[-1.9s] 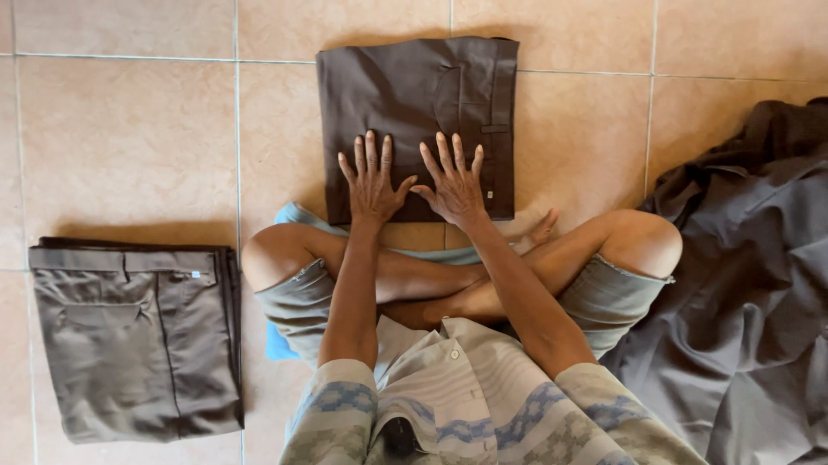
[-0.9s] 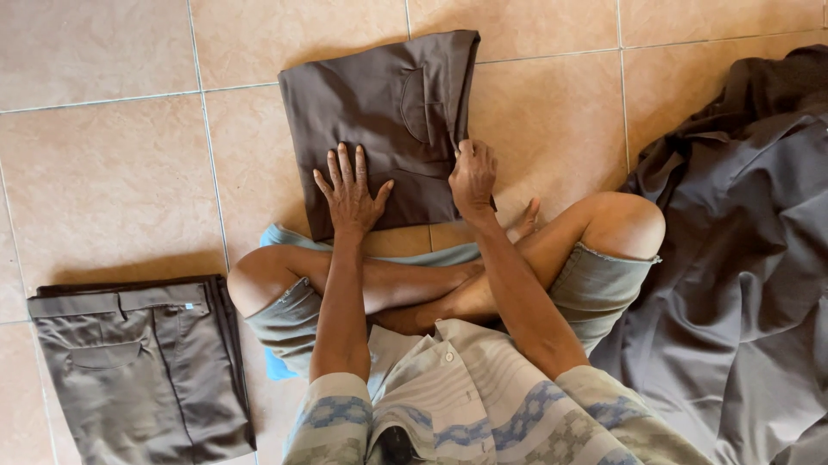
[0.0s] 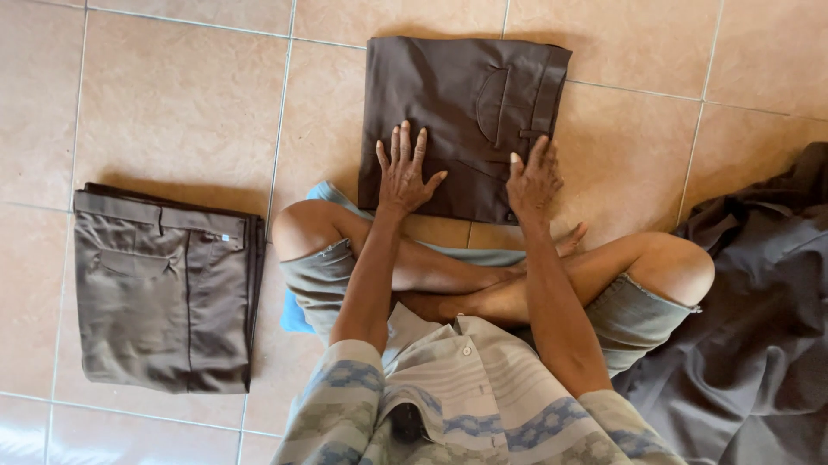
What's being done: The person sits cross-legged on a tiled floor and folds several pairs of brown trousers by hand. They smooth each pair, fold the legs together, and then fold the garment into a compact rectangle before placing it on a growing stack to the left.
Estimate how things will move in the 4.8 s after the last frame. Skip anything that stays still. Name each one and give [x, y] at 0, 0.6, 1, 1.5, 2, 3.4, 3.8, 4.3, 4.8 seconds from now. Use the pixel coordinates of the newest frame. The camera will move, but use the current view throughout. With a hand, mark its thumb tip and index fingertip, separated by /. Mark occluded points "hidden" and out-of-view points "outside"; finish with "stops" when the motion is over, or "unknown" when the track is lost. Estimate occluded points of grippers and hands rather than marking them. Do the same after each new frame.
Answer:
brown trousers: [457, 128] [457, 128] [457, 128] [457, 128] [462, 127] [465, 128] [462, 123] [365, 107] [123, 253]
left hand: [444, 170]/[421, 128] [407, 158]/[362, 133] [428, 162]/[394, 133] [416, 154]/[366, 132] [408, 154]/[374, 133] [397, 149]/[371, 139] [390, 141]/[371, 126] [285, 157]/[267, 149] [74, 370]/[79, 380]
right hand: [514, 157]/[546, 139] [516, 158]/[560, 142] [503, 159]/[533, 138] [514, 156]/[560, 140] [518, 159]/[555, 143] [521, 152]/[557, 143] [526, 132]/[547, 119] [431, 78]/[439, 63] [144, 191]/[144, 170]

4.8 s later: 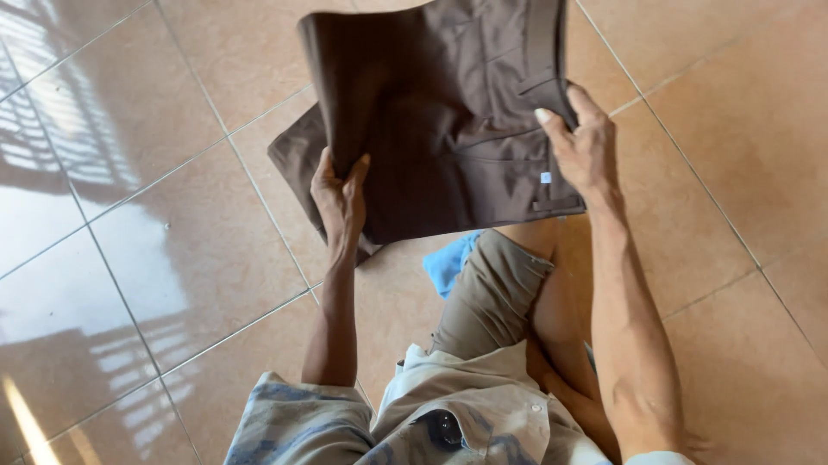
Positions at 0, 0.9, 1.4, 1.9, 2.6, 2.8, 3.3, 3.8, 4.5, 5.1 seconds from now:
brown trousers: [450, 119] [369, 151] stops
brown trousers: hidden hidden hidden hidden outside outside outside outside outside [759, 366]
left hand: [365, 157]/[356, 166] [334, 213]/[316, 213] [362, 209]/[327, 200] [442, 179]/[405, 152] outside outside outside outside outside [626, 253]/[625, 232]
right hand: [545, 109]/[553, 95] [457, 145]/[460, 124] [431, 168]/[438, 138] [566, 188]/[604, 158] outside outside outside outside outside [693, 405]/[767, 390]

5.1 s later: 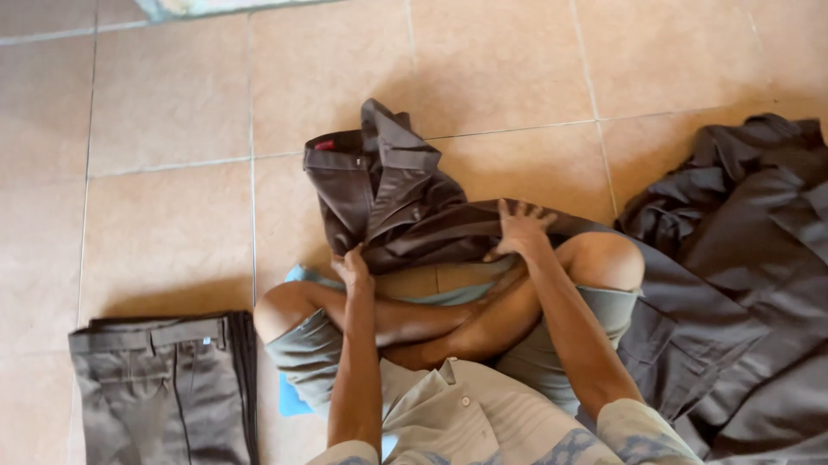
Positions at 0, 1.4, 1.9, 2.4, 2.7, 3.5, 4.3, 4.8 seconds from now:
brown trousers: [446, 220] [386, 210] [417, 218] [409, 240] [415, 253] [399, 252] [398, 250] [399, 239]
left hand: [363, 241]/[348, 233] [382, 229]/[375, 208] [418, 276]/[411, 255] [419, 200]/[396, 172] [420, 236]/[401, 217] [453, 244]/[442, 200] [349, 221]/[356, 232] [332, 201]/[336, 203]
right hand: [490, 256]/[500, 199] [389, 315]/[396, 306] [430, 235]/[441, 208] [416, 291]/[436, 284] [463, 219]/[476, 215] [456, 235]/[447, 230] [475, 227]/[489, 205] [482, 223]/[487, 214]

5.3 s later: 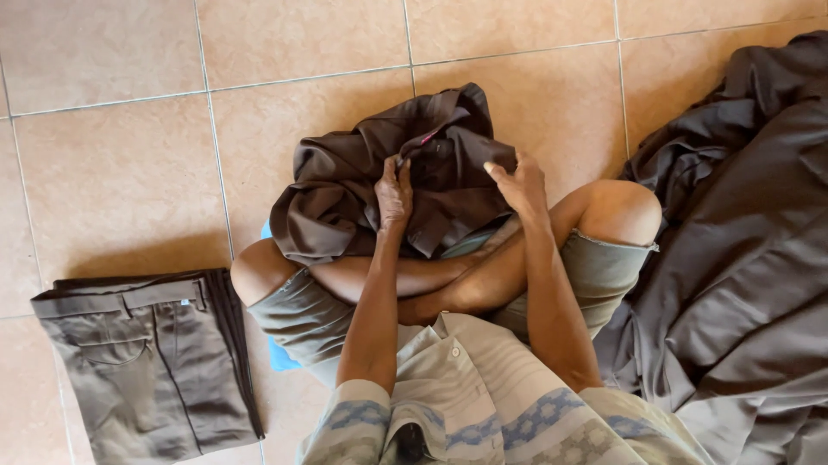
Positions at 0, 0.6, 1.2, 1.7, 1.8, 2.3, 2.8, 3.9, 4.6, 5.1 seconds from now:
brown trousers: [395, 181] [401, 176] [400, 194] [401, 207] [398, 208] [343, 181] [409, 140] [433, 140] [434, 138] [429, 122]
left hand: [406, 162]/[403, 158] [393, 149]/[385, 146] [424, 149]/[429, 141] [418, 154]/[429, 145] [424, 164]/[431, 150] [210, 157]/[219, 172] [205, 187]/[208, 194] [214, 196]/[215, 202] [214, 198]/[215, 204] [210, 193]/[210, 198]
right hand: [488, 157]/[510, 143] [432, 238]/[456, 243] [459, 166]/[456, 147] [442, 174]/[439, 162] [435, 164]/[433, 154] [411, 241]/[413, 204] [546, 121]/[561, 100] [463, 148]/[457, 137] [472, 141]/[470, 140] [487, 88]/[484, 72]

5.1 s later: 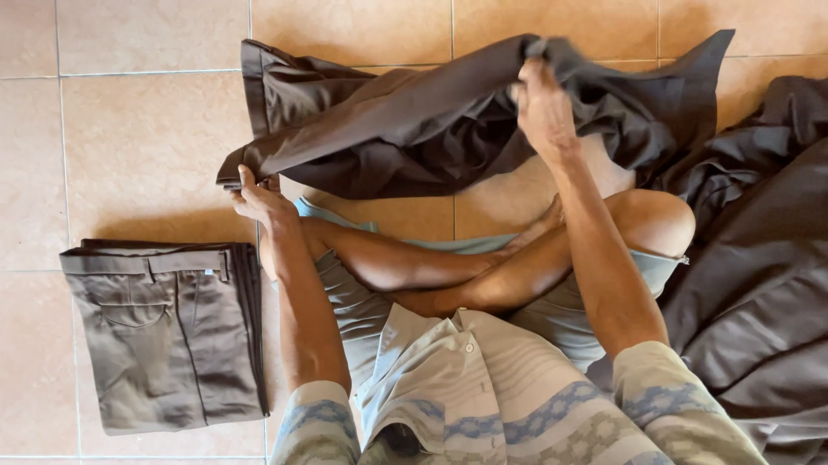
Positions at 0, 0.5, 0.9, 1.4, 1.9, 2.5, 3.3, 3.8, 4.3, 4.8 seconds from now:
brown trousers: [466, 116] [465, 115] [466, 123] [461, 133] [458, 143] [462, 124] [442, 110] [384, 119] [373, 127] [368, 93]
left hand: [242, 167]/[241, 173] [239, 175]/[240, 182] [237, 177]/[238, 187] [240, 178]/[240, 186] [240, 182]/[239, 189] [242, 179]/[230, 202] [402, 105]/[413, 83] [303, 108]/[307, 86] [276, 97]/[274, 71] [252, 89]/[256, 60]
right hand: [528, 86]/[527, 70] [486, 182]/[481, 167] [509, 160]/[522, 159] [510, 155]/[502, 144] [500, 206]/[509, 193] [556, 125]/[553, 124] [482, 131]/[479, 128] [480, 152]/[479, 147] [475, 195]/[479, 189] [595, 95]/[609, 31]

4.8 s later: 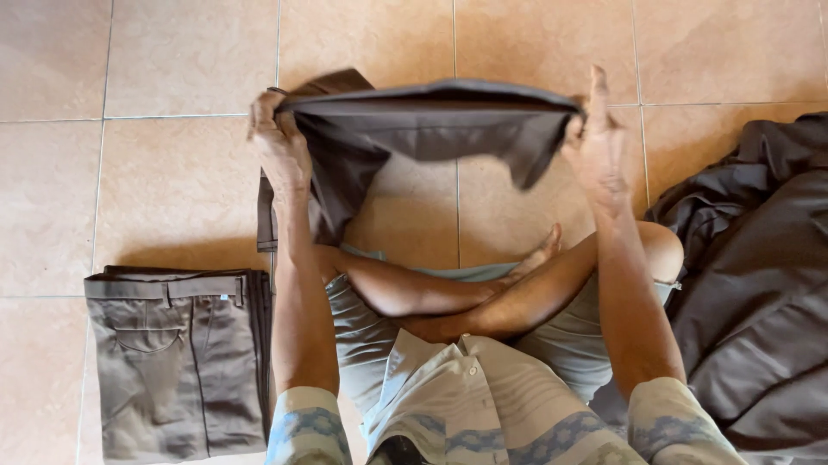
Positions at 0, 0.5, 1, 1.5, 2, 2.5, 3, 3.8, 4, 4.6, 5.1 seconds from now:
brown trousers: [382, 129] [416, 162] [387, 164] [391, 167] [398, 167] [397, 169] [402, 164] [390, 164] [375, 163] [409, 160] [406, 164]
left hand: [281, 124]/[287, 101] [322, 230]/[320, 211] [363, 208]/[355, 179] [358, 191]/[337, 167] [327, 195]/[326, 197] [352, 200]/[346, 183] [389, 229]/[387, 219] [394, 231]/[403, 209] [399, 230]/[404, 210] [466, 230]/[468, 208] [468, 232]/[473, 208]
right hand: [582, 134]/[590, 80] [518, 220]/[508, 191] [516, 188]/[527, 178] [524, 170]/[531, 176] [538, 175]/[552, 179] [542, 172]/[551, 175] [551, 172]/[559, 175] [521, 156]/[525, 152] [510, 160]/[511, 162] [561, 158]/[588, 148] [533, 167]/[534, 160]

